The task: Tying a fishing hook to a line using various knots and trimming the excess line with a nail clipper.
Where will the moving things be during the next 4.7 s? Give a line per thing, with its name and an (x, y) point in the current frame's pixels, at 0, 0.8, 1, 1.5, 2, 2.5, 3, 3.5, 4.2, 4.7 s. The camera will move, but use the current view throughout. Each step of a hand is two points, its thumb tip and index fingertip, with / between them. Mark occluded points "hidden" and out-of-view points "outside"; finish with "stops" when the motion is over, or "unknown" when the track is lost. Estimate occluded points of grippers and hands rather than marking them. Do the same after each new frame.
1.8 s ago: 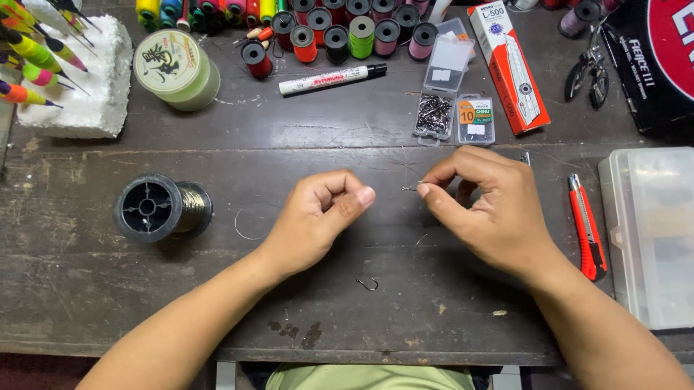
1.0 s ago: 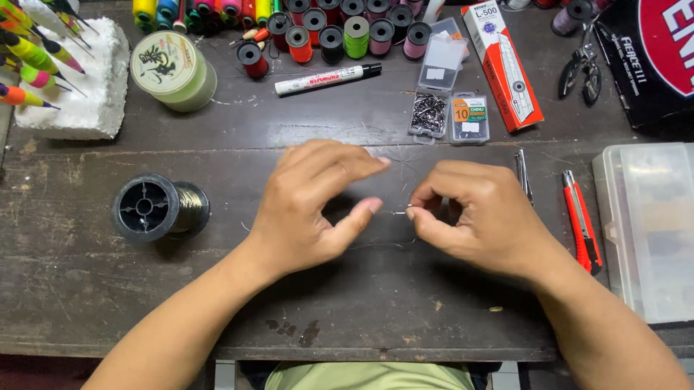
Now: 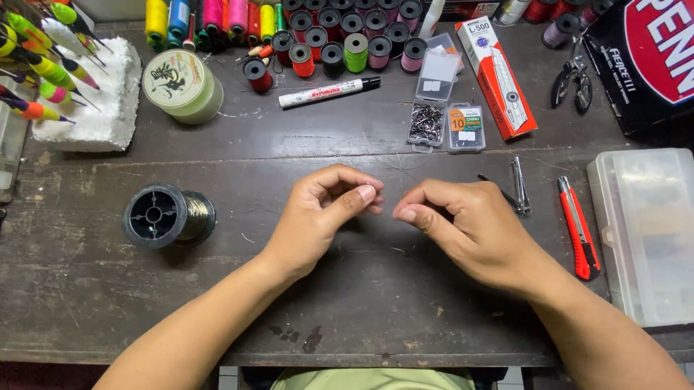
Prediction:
metal nail clipper: (517, 190) (517, 190) (517, 190) (507, 186) (499, 183) (491, 180) (420, 183) (405, 189) (416, 188) (493, 181)
small metal swivel: (390, 209) (389, 210) (385, 207) (376, 198) (370, 197) (369, 193) (376, 203) (378, 209) (380, 213) (351, 181)
thin clear fishing line: (390, 200) (393, 210) (390, 213) (397, 184) (382, 187) (381, 176) (380, 190) (378, 204) (381, 205) (370, 172)
left hand: (373, 192)/(379, 190) (382, 211)/(389, 205) (382, 213)/(386, 213) (367, 194)/(370, 195) (357, 185)/(361, 189) (360, 186)/(364, 193) (368, 195)/(369, 202) (370, 200)/(374, 207) (373, 201)/(374, 210) (340, 171)/(343, 174)
right hand: (403, 211)/(400, 217) (429, 190)/(409, 226) (415, 200)/(397, 231) (451, 165)/(427, 175) (487, 201)/(495, 170) (496, 203)/(491, 175) (432, 215)/(435, 147) (419, 221)/(430, 159) (426, 203)/(444, 164) (486, 206)/(487, 158)

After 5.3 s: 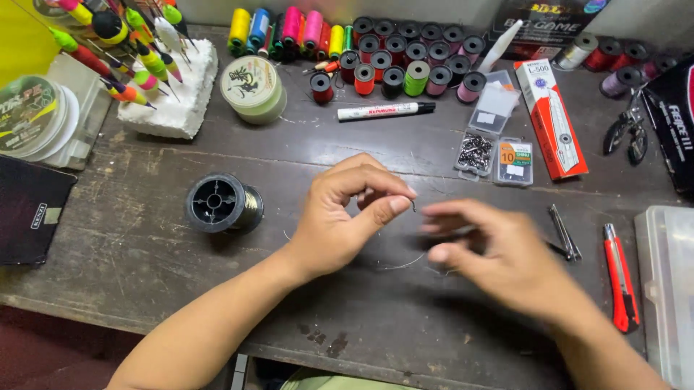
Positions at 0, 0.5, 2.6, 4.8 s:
small metal swivel: (413, 204) (422, 234) hidden hidden
thin clear fishing line: (415, 190) (427, 231) (435, 210) (401, 233)
left hand: (406, 198)/(411, 197) (410, 220)/(436, 219) (209, 264)/(226, 276) unknown
right hand: (430, 255)/(423, 213) (446, 245)/(436, 268) (561, 266)/(560, 248) (410, 233)/(406, 233)

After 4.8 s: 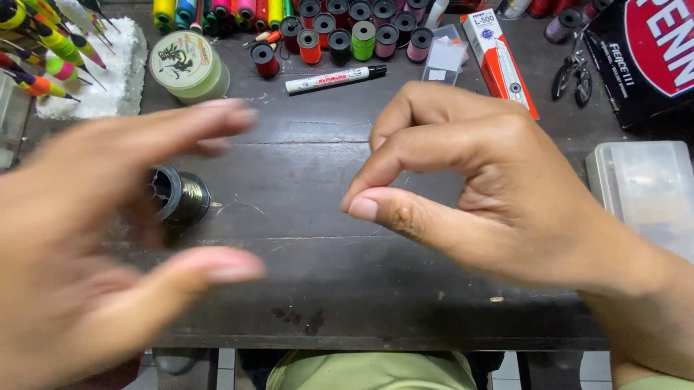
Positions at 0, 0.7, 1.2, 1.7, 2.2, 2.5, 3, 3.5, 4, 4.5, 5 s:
thin clear fishing line: (347, 206) (394, 180) (392, 177) (417, 156) (398, 161) (396, 163) (378, 159) (373, 161) stops
right hand: (355, 204)/(354, 205) (485, 218)/(463, 182) (370, 199)/(364, 180) (435, 134)/(433, 134) (469, 122)/(476, 122) (484, 103)/(491, 100) (374, 216)/(368, 196) (391, 216)/(397, 225) (403, 230)/(410, 238) (400, 230)/(406, 227) (392, 228)/(406, 211)

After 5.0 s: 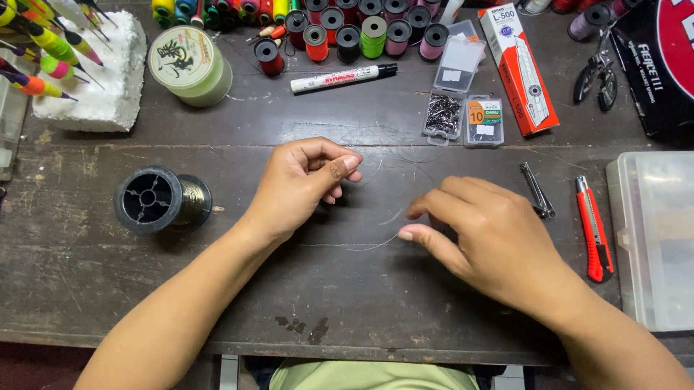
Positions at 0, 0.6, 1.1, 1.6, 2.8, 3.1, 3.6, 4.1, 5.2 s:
thin clear fishing line: (382, 163) (394, 162) (392, 162) (390, 165) (405, 162) (401, 162) (403, 162) (407, 158) (377, 173)
left hand: (355, 161)/(357, 164) (359, 162)/(362, 166) (364, 165)/(367, 170) (362, 166)/(366, 169) (368, 177)/(369, 185) (362, 172)/(364, 181) (361, 172)/(362, 180) (363, 175)/(363, 184) (344, 154)/(348, 160)
right hand: (402, 237)/(417, 219) (406, 356)/(445, 352) unknown

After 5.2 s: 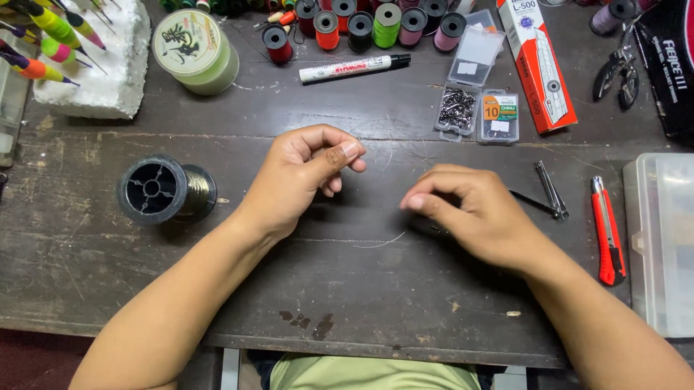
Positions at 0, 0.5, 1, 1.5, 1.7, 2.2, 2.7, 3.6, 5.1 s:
thin clear fishing line: (388, 168) (390, 163) (391, 165) (404, 195) (405, 191) (408, 194) (425, 178) (408, 193) (407, 204)
left hand: (355, 147)/(359, 153) (357, 150)/(359, 159) (385, 184)/(386, 196) (397, 195)/(395, 204) (396, 191)/(397, 193) (395, 195)/(399, 196) (389, 192)/(399, 196) (397, 193)/(393, 198) (399, 202)/(391, 206)
right hand: (410, 199)/(404, 210) (438, 187)/(430, 204) (450, 247)/(447, 233) (413, 190)/(415, 187) (412, 190)/(415, 190) (415, 189)/(418, 188) (452, 166)/(450, 164) (423, 193)/(423, 190) (413, 206)/(413, 178)

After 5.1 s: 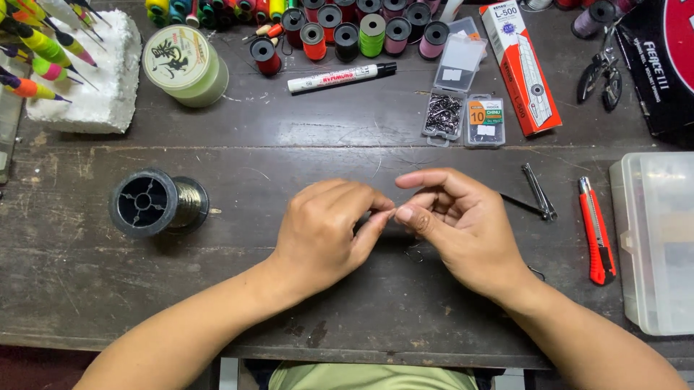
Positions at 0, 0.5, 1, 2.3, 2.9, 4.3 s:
thin clear fishing line: (395, 210) (392, 210) (426, 184) (409, 202) (398, 212) (414, 204)
right hand: (401, 212)/(400, 184) (398, 215)/(398, 207) (473, 158)/(476, 157) (445, 188)/(445, 189) (401, 220)/(412, 194) (475, 181)/(464, 179)

